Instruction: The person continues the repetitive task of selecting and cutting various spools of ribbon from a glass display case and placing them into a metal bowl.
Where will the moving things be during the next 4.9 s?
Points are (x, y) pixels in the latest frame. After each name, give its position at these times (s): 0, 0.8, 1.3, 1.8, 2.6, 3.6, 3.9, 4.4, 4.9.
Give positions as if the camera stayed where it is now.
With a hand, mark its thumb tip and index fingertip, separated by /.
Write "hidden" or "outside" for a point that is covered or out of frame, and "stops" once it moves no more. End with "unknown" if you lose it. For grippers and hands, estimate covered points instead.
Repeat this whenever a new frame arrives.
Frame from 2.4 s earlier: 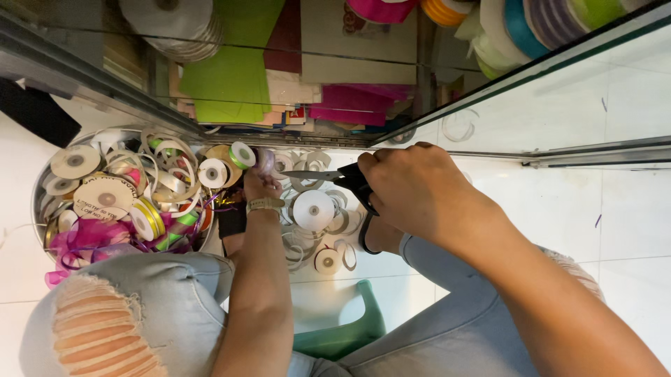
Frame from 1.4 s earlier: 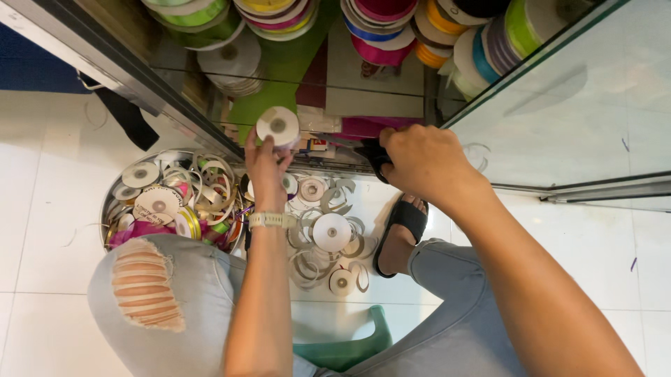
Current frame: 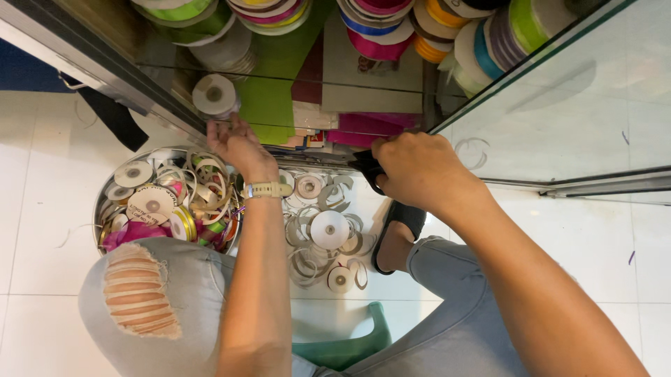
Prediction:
black-handled scissors: (366, 164) (361, 177) (357, 174) (364, 168) (390, 205) (385, 227) (381, 222) (370, 232) (372, 232)
cream and lilac ribbon spool: (309, 186) (309, 186) (295, 161) (285, 141) (304, 192) (301, 190) (299, 185) (302, 202) (306, 201)
left hand: (240, 129)/(208, 124) (304, 200)/(302, 201) (310, 194)/(307, 202) (316, 185)/(323, 190) (281, 215)/(276, 162) (285, 218)/(264, 155) (283, 220)/(264, 155) (298, 225)/(287, 173) (305, 220)/(292, 170)
right hand: (387, 175)/(396, 167) (389, 196)/(394, 178) (388, 194)/(391, 175) (388, 189)/(386, 164) (358, 258)/(365, 229) (354, 283)/(386, 264) (355, 280)/(383, 264) (350, 307)/(375, 266) (350, 304)/(373, 264)

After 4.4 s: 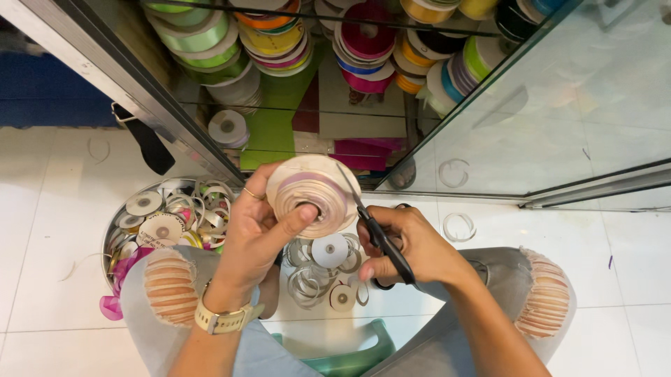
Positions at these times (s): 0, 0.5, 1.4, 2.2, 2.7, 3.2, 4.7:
black-handled scissors: (367, 218) (369, 218) (369, 223) (382, 233) (383, 237) (377, 239) (363, 221)
cream and lilac ribbon spool: (312, 195) (316, 194) (322, 210) (320, 227) (322, 235) (329, 247) (312, 208)
left hand: (311, 210)/(300, 173) (316, 206)/(303, 171) (322, 224)/(320, 186) (324, 240)/(325, 215) (329, 247)/(332, 214) (335, 259)/(339, 230) (333, 213)/(317, 189)
right hand: (355, 276)/(373, 248) (355, 273)/(371, 247) (362, 283)/(368, 248) (383, 287)/(394, 266) (392, 299)/(401, 268) (389, 303)/(393, 264) (352, 283)/(366, 251)

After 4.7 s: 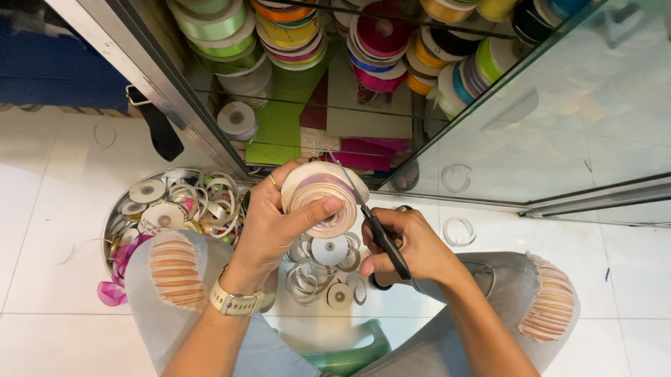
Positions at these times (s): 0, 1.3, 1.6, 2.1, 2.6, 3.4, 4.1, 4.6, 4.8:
black-handled scissors: (370, 216) (377, 231) (374, 228) (381, 232) (388, 207) (373, 211) (376, 218) (379, 227) (377, 229)
cream and lilac ribbon spool: (323, 199) (321, 225) (327, 227) (327, 233) (335, 189) (326, 190) (320, 199) (317, 210) (316, 210)
left hand: (344, 204)/(329, 180) (343, 239)/(337, 212) (349, 246)/(340, 219) (344, 255)/(335, 230) (349, 217)/(336, 168) (347, 194)/(330, 191) (342, 217)/(331, 193) (337, 231)/(332, 205) (336, 233)/(331, 206)
right hand: (357, 276)/(371, 247) (379, 296)/(383, 256) (374, 293)/(382, 254) (387, 291)/(396, 263) (373, 255)/(384, 239) (358, 270)/(367, 240) (371, 275)/(381, 251) (376, 282)/(386, 259) (377, 295)/(381, 259)

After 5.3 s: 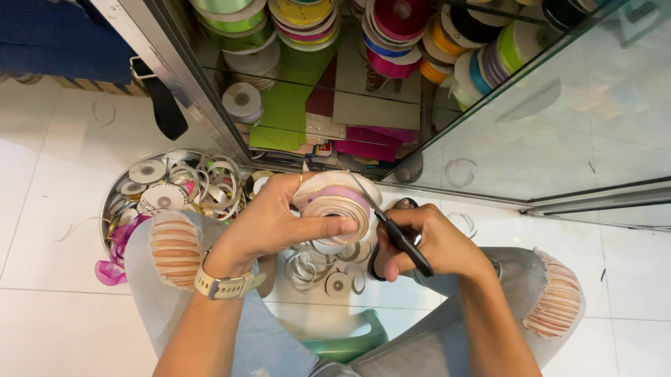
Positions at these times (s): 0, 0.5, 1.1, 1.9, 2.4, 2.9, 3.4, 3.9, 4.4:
black-handled scissors: (384, 219) (390, 223) (387, 204) (390, 210) (392, 204) stops
cream and lilac ribbon spool: (334, 207) (333, 212) (349, 186) (344, 194) (344, 183) (345, 181) (348, 186) (350, 189) (339, 181)
left hand: (356, 231)/(354, 200) (350, 239)/(351, 208) (364, 198)/(354, 177) (361, 212)/(357, 184) (359, 197)/(327, 138) (356, 194)/(342, 156) (361, 203)/(340, 169) (357, 200)/(344, 168) (323, 183)/(328, 157)
right hand: (381, 282)/(389, 248) (388, 279)/(399, 254) (373, 265)/(376, 233) (387, 273)/(389, 245) (380, 252)/(386, 237) (377, 248)/(384, 233) (382, 261)/(378, 228) (384, 252)/(386, 233) (380, 250)/(385, 238)

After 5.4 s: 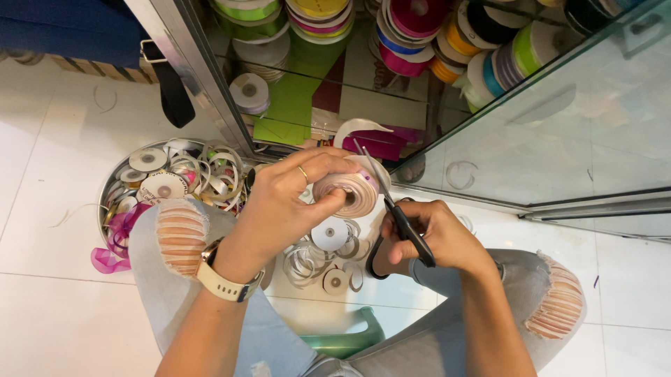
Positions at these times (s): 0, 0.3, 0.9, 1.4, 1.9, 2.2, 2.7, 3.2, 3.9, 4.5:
cream and lilac ribbon spool: (349, 187) (349, 187) (359, 186) (346, 191) (350, 182) (349, 185) (352, 188) (349, 189) (344, 197) (343, 202)
left hand: (338, 183)/(354, 170) (335, 185)/(356, 160) (348, 183)/(358, 170) (336, 187)/(353, 167) (338, 183)/(350, 152) (339, 191)/(353, 163) (341, 195)/(357, 164) (340, 194)/(353, 168) (334, 203)/(350, 179) (333, 207)/(346, 187)

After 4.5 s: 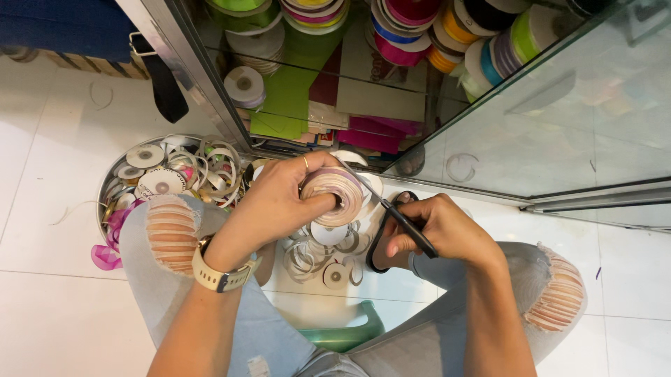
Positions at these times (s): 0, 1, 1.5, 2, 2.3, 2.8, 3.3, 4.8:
black-handled scissors: (388, 205) (420, 157) (424, 162) (403, 162) (398, 164) (399, 166) (375, 189) (380, 190)
cream and lilac ribbon spool: (333, 195) (371, 179) (349, 157) (270, 85) (237, 80) (242, 82) stops
white cardboard spool disc: (328, 232) (328, 232) (328, 232) (328, 232) (328, 232) (328, 232) (328, 232) (352, 220)
left hand: (326, 201)/(340, 181) (354, 175)/(365, 149) (325, 153)/(326, 140) (269, 98)/(265, 101) (242, 90)/(242, 90) (279, 150)/(276, 150) (318, 233)/(311, 227) (335, 212)/(332, 210)
right hand: (379, 256)/(391, 239) (380, 189)/(390, 171) (388, 180)/(404, 157) (377, 194)/(387, 173) (376, 194)/(384, 177) (375, 201)/(384, 184) (383, 218)/(394, 197) (392, 221)/(398, 198)

